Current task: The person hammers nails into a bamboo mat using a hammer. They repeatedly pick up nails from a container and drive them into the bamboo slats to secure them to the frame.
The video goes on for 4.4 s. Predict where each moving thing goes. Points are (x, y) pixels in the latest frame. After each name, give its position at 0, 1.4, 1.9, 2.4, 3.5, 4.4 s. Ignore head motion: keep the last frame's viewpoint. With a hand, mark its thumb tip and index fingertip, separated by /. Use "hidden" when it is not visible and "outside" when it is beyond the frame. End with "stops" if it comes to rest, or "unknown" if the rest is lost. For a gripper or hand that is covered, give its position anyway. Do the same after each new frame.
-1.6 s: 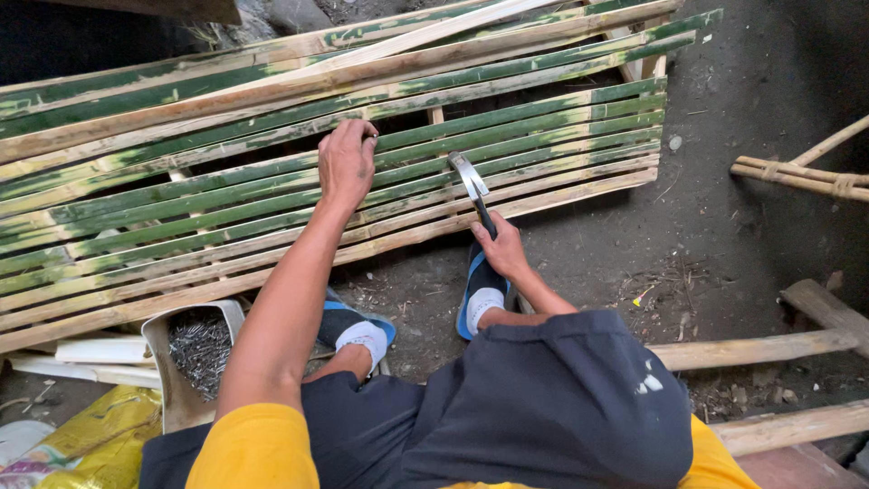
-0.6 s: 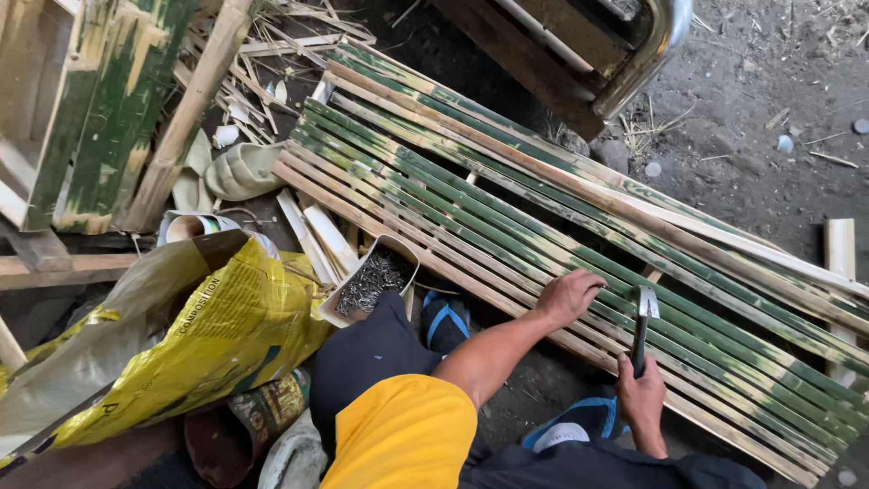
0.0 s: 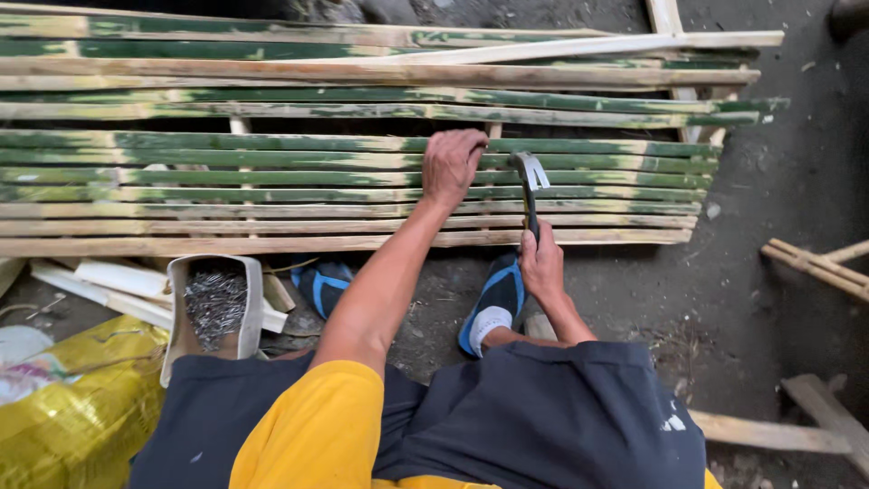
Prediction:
claw hammer with yellow and black handle: (530, 198) (583, 186) (592, 228) (539, 161) (313, 175) (259, 151)
left hand: (483, 152)/(486, 141) (458, 144)/(442, 133) (456, 141)/(440, 133) (453, 141)/(438, 133) (212, 307)/(204, 309) (225, 141)/(216, 136)
right hand: (526, 232)/(528, 224) (572, 229)/(563, 221) (549, 229)/(548, 220) (546, 194)/(552, 192) (335, 200)/(353, 195) (274, 186)/(290, 185)

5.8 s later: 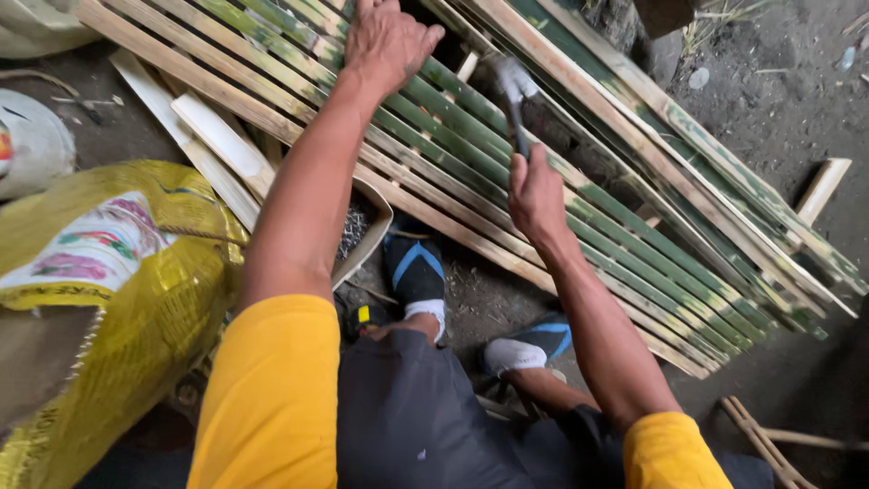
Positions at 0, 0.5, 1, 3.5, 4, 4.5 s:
claw hammer with yellow and black handle: (516, 115) (500, 117) (546, 175) outside outside outside
left hand: (438, 29)/(416, 45) (371, 200)/(363, 203) (349, 247)/(349, 241) outside outside unknown
right hand: (518, 164)/(526, 160) (502, 156)/(509, 162) (517, 186)/(516, 179) outside outside outside

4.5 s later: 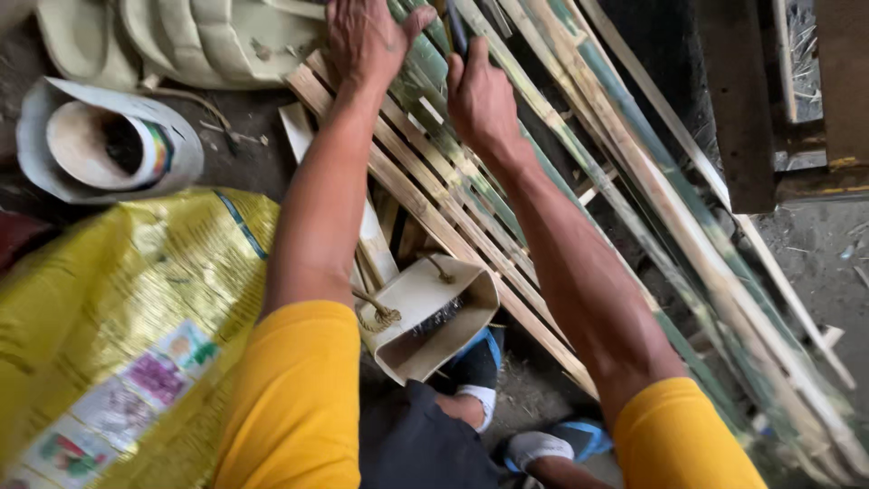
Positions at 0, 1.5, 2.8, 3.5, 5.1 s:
claw hammer with yellow and black handle: (456, 27) (700, 415) stops
mottled pale green bamboo slat: hidden (734, 318) (770, 349) (763, 349) (758, 315)
green bamboo slat: hidden (675, 244) (685, 254) (687, 218) (680, 236)
right hand: (454, 57)/(472, 43) (787, 382)/(819, 386) (810, 356)/(824, 360) (778, 374)/(796, 376) unknown

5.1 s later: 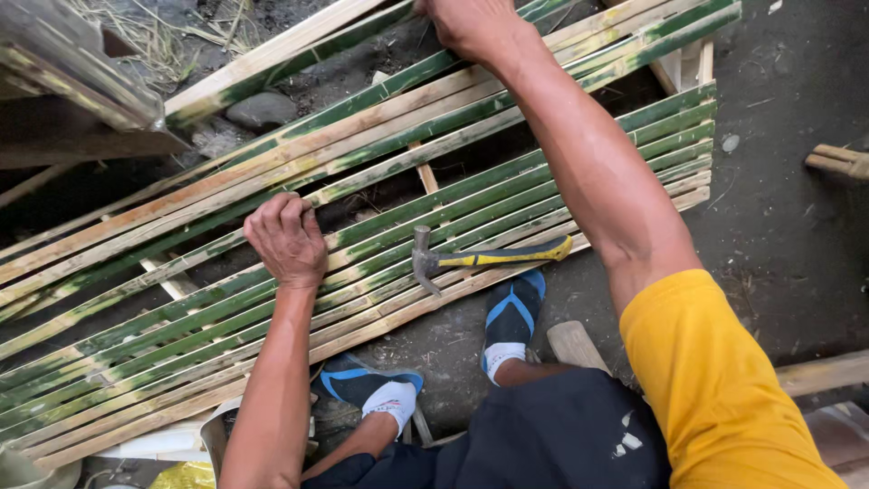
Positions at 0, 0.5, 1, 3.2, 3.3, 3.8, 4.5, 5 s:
claw hammer with yellow and black handle: (478, 258) (478, 258) (478, 258) (669, 189) (671, 192) (723, 114) (739, 124) (776, 207)
mottled pale green bamboo slat: (346, 186) (347, 184) (348, 182) (334, 155) stops
pale and green bamboo slat: (285, 52) (307, 50) (329, 48) (394, 204) (368, 205) (400, 207) (398, 203) (388, 201)
left hand: (313, 206)/(304, 201) (314, 207)/(306, 201) (314, 203)/(307, 198) (456, 208)/(460, 207) (504, 192)/(514, 190) (709, 116)/(716, 102) (708, 114)/(711, 101) (716, 112)/(720, 101)

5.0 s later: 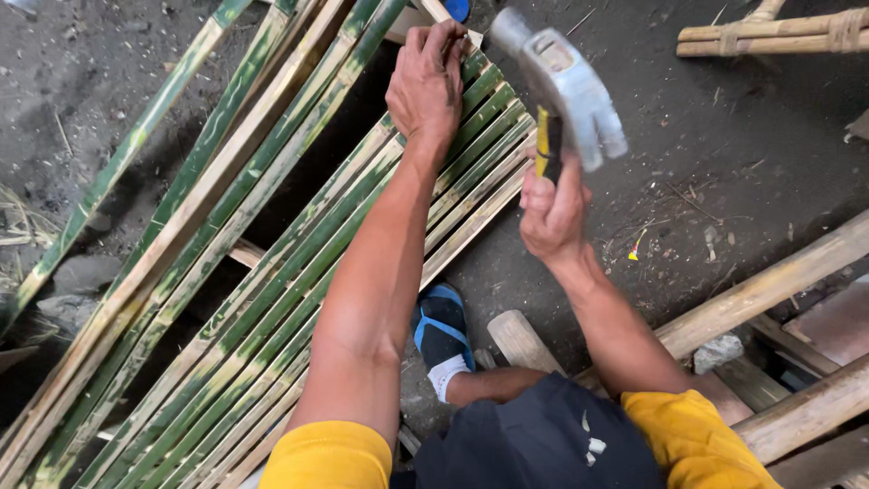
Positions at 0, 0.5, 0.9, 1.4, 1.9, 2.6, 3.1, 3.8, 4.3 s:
claw hammer with yellow and black handle: (553, 120) (526, 86) (564, 72) (518, 116) (541, 79) (517, 128) (488, 145) (483, 110) (447, 82)
pale and green bamboo slat: (258, 272) (266, 275) (272, 261) (266, 254) (265, 260) (242, 262) stops
left hand: (462, 38)/(455, 26) (442, 41)/outside (428, 61)/outside (422, 59)/outside (418, 93)/(434, 26) outside (314, 475)/(304, 469) (388, 64)/(380, 52) (410, 32)/(401, 18)
right hand: (533, 164)/(533, 142) (534, 146)/(542, 132) (555, 133)/(558, 119) (558, 113)/(563, 95) (533, 126)/(536, 124) (511, 159)/(511, 165) (486, 186)/(492, 182) (490, 158)/(483, 151) (469, 134)/(477, 123)

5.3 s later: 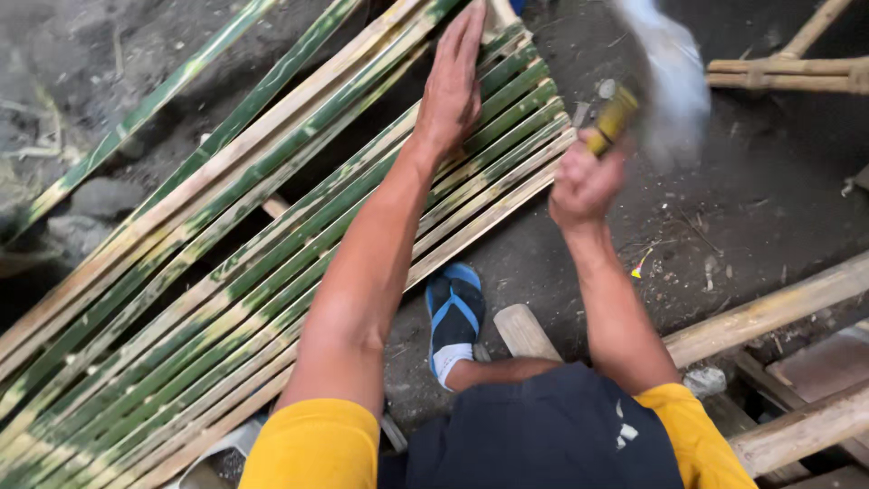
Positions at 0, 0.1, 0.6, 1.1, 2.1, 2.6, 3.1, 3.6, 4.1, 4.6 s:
claw hammer with yellow and black handle: (627, 106) (561, 74) (308, 143) (307, 61) (531, 35) (535, 73) (537, 99) (520, 21) (533, 20) (572, 99)
pale and green bamboo slat: (272, 234) (263, 255) stops
dark green bamboo slat: (258, 95) (258, 95) (258, 95) (229, 146) (260, 268) (264, 238) (250, 236) (258, 234) (251, 243) (252, 239)
left hand: (458, 83)/(476, 13) (390, 150)/(410, 82) outside/(216, 486) outside/(226, 477) (222, 306)/(222, 297) (233, 252)/(227, 252) (220, 243)/(214, 244) (402, 117)/(402, 98) (486, 33)/(481, 23) (496, 20)/(492, 6)
right hand: (572, 140)/(578, 133) (552, 125)/(560, 123) (367, 162)/(331, 133) (234, 95)/(245, 87) (520, 64)/(524, 25) unknown

